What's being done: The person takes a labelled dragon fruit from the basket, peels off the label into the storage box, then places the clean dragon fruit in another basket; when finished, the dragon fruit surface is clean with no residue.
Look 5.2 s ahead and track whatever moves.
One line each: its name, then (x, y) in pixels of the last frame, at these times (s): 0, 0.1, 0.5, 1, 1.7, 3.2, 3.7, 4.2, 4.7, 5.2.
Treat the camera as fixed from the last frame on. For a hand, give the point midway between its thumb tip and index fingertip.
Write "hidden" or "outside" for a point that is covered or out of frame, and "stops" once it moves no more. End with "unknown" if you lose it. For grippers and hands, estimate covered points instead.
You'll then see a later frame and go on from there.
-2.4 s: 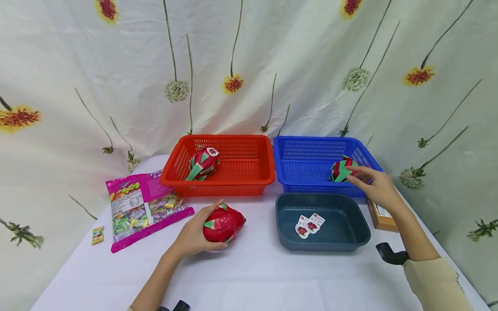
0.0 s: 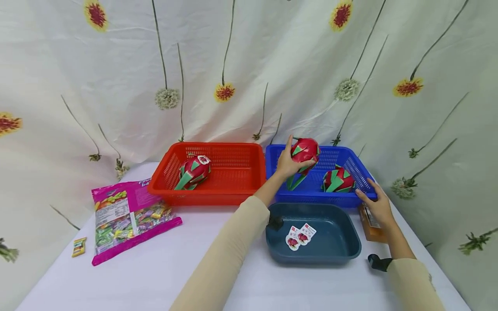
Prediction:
red and green dragon fruit: (304, 154) (302, 157) (298, 168) (297, 173) stops
left hand: (292, 146) (291, 149) (287, 161) (291, 166) (290, 172) (139, 174) (153, 183) (154, 186) stops
right hand: (354, 183) (354, 183) (354, 183) (354, 183) (353, 184) (355, 183) (256, 135) (199, 150) (192, 158) (190, 157)

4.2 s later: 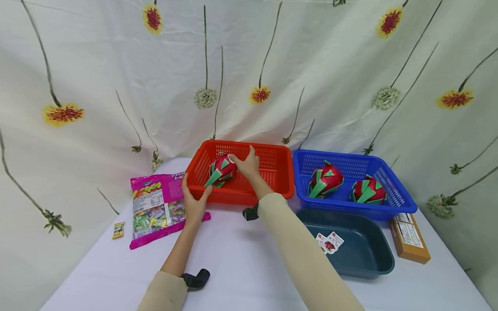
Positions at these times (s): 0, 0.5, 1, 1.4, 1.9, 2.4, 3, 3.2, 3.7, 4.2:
red and green dragon fruit: (223, 170) (222, 170) (222, 170) (222, 170) (234, 155) (260, 146) (264, 217) (259, 232) (254, 239) (253, 241)
white fruit label sticker: (232, 159) (233, 159) (232, 158) (230, 159) (240, 141) (274, 138) (283, 211) (276, 225) (269, 228) (266, 230)
right hand: (231, 149) (223, 156) (219, 156) (218, 157) (229, 143) (262, 138) (270, 210) (265, 224) (255, 230) (247, 234)

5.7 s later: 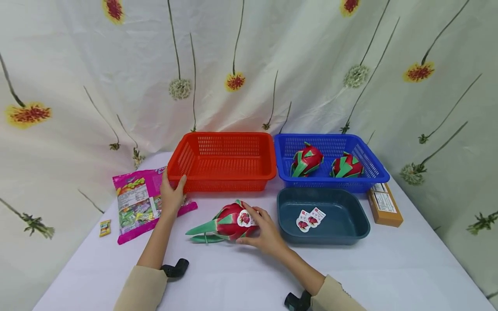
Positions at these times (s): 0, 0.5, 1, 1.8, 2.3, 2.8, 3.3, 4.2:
white fruit label sticker: (245, 219) (241, 223) (238, 225) (234, 223) (237, 225) (238, 224) (309, 214) (327, 221)
left hand: (165, 171) (205, 202) (221, 225) (218, 222) (221, 224) (221, 222) stops
right hand: (230, 221) (233, 222) (232, 223) (237, 215) (240, 215) (242, 218) (308, 202) (316, 213)

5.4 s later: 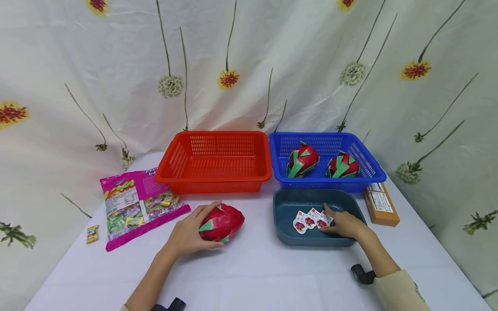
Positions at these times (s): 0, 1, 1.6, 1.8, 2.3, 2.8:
red and green dragon fruit: (221, 223) (220, 219) (292, 159) (316, 146) (323, 163) hidden
left hand: (212, 223) (211, 218) (278, 159) (309, 146) (315, 159) unknown
right hand: (311, 217) (365, 157) (360, 171) stops

